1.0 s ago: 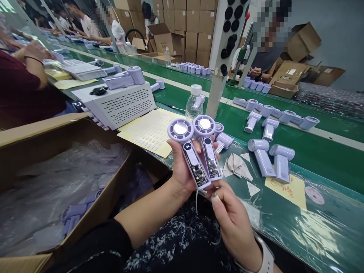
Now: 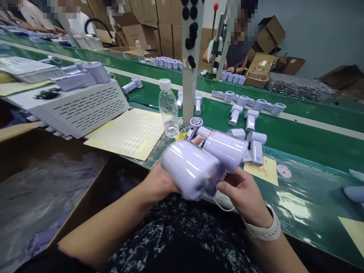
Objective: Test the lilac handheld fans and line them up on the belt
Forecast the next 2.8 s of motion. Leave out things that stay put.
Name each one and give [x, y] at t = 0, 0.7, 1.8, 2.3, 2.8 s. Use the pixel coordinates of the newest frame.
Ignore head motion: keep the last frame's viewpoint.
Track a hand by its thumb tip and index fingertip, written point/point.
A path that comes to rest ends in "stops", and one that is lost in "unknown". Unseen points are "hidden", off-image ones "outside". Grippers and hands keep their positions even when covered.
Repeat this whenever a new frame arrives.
lilac handheld fan: [191, 171] [196, 164] [194, 165] [196, 166] hidden
lilac handheld fan: [224, 155] [230, 169] [230, 171] [228, 171] [232, 175]
left hand: [190, 178]/[194, 149] [205, 183]/[205, 162] [201, 178]/[201, 169] [204, 176]/[201, 167] unknown
right hand: [214, 178]/[213, 161] [229, 179]/[222, 175] [225, 179]/[219, 177] [226, 178]/[219, 176] [243, 170]/[224, 171]

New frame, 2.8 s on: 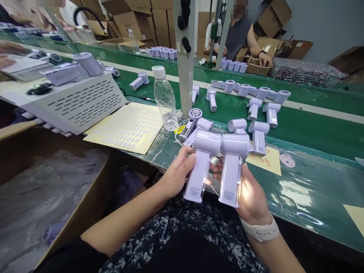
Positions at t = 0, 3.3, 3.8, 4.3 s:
lilac handheld fan: hidden [189, 157] [186, 163] [206, 171]
lilac handheld fan: [232, 165] outside hidden hidden
lilac handheld fan: [254, 108] [254, 108] [246, 125] [237, 143]
lilac handheld fan: [272, 114] [295, 117] [283, 129] [267, 145]
right hand: [242, 160]/[223, 162] [295, 127]/[299, 124] unknown

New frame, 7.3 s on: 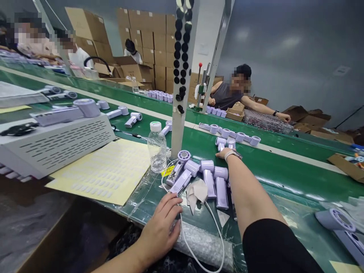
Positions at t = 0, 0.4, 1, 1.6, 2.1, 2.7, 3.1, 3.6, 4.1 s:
lilac handheld fan: [221, 144] [179, 176] [159, 187] [133, 201] [148, 206] [148, 211] [140, 206] [144, 234] hidden
lilac handheld fan: [231, 144] [202, 174] [178, 217] [156, 198] [168, 200] [165, 200] [161, 197] [166, 212] [208, 208]
white charging cable: [206, 269] [206, 269] [206, 269] [208, 272] outside outside outside outside outside
left hand: [174, 218]/[182, 214] [169, 202]/[185, 185] unknown
right hand: [216, 151]/[219, 148] [193, 201]/[194, 192] [189, 228]/[185, 194] [209, 207]/[207, 203] [220, 221]/[219, 205] [174, 244]/[170, 270] [175, 256]/outside [184, 243]/[180, 268] [199, 244]/[200, 211]

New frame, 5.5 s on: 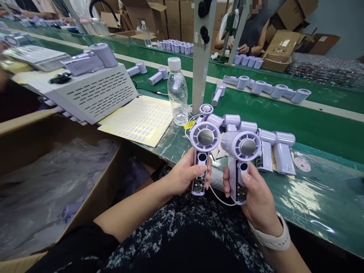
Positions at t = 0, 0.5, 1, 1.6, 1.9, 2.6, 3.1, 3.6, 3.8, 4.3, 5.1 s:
lilac handheld fan: [202, 156] [203, 152] [198, 160] [186, 165] [193, 181] [184, 155] [173, 162] [188, 171] [188, 184] [183, 171] [209, 153]
lilac handheld fan: [242, 164] [239, 162] [229, 161] [201, 167] [212, 178] [204, 149] [191, 161] [201, 175] [206, 186] [201, 175] [240, 161]
off-white wiping cloth: hidden hidden hidden [207, 131] [209, 151] [211, 145] [212, 142] [209, 134] [201, 150] [208, 120] hidden
left hand: [211, 165]/[208, 155] [211, 161]/[207, 154] [195, 155]/[210, 160] [173, 144]/[193, 174] [194, 152]/[201, 185] [168, 147]/[195, 162] [162, 143]/[184, 167] [177, 149]/[194, 181] [187, 154]/[200, 189] [177, 147]/[191, 181] [204, 155]/[219, 137]
right hand: [239, 169]/[230, 166] [238, 165]/[227, 164] [227, 166]/[221, 148] [215, 134]/[210, 137] [204, 164]/[188, 140] [218, 149]/[213, 140] [223, 138]/[218, 141] [213, 139]/[209, 142] [200, 166]/[184, 138] [204, 124]/[203, 121] [246, 168]/[239, 148]

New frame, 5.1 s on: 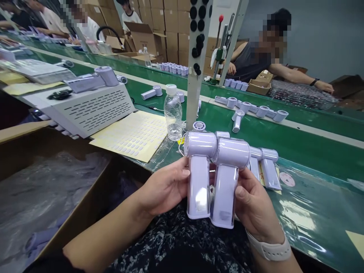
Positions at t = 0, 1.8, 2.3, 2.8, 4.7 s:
lilac handheld fan: [199, 171] [205, 177] [192, 218] [176, 189] [253, 187]
lilac handheld fan: [227, 179] [236, 184] [244, 232] hidden [284, 185]
left hand: [194, 173]/[209, 156] [207, 173]/[208, 159] [190, 214]/[195, 200] [178, 185]/[169, 125] unknown
right hand: [232, 185]/[227, 166] [243, 175]/[233, 164] [228, 244]/[243, 191] unknown

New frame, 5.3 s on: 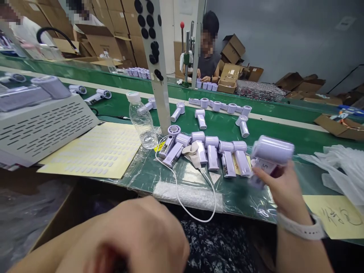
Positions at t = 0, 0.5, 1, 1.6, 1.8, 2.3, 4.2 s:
lilac handheld fan: [263, 163] [315, 169] hidden hidden hidden hidden hidden
lilac handheld fan: [274, 154] [329, 173] hidden hidden hidden hidden hidden
lilac handheld fan: [201, 119] [201, 119] [197, 112] [144, 155] [144, 172] [109, 165] [137, 169]
lilac handheld fan: [243, 125] [243, 125] [209, 112] [169, 141] [168, 161] [144, 150] [195, 163]
white charging cable: [196, 218] [196, 218] [196, 218] [196, 218] [199, 220] [193, 223] [190, 223]
right hand: [255, 164]/[266, 149] [251, 137]/[253, 132] [202, 123]/[205, 120] [172, 184]/[175, 155] [196, 167]/[196, 169] [189, 190]/[187, 190] [194, 185]/[194, 170]

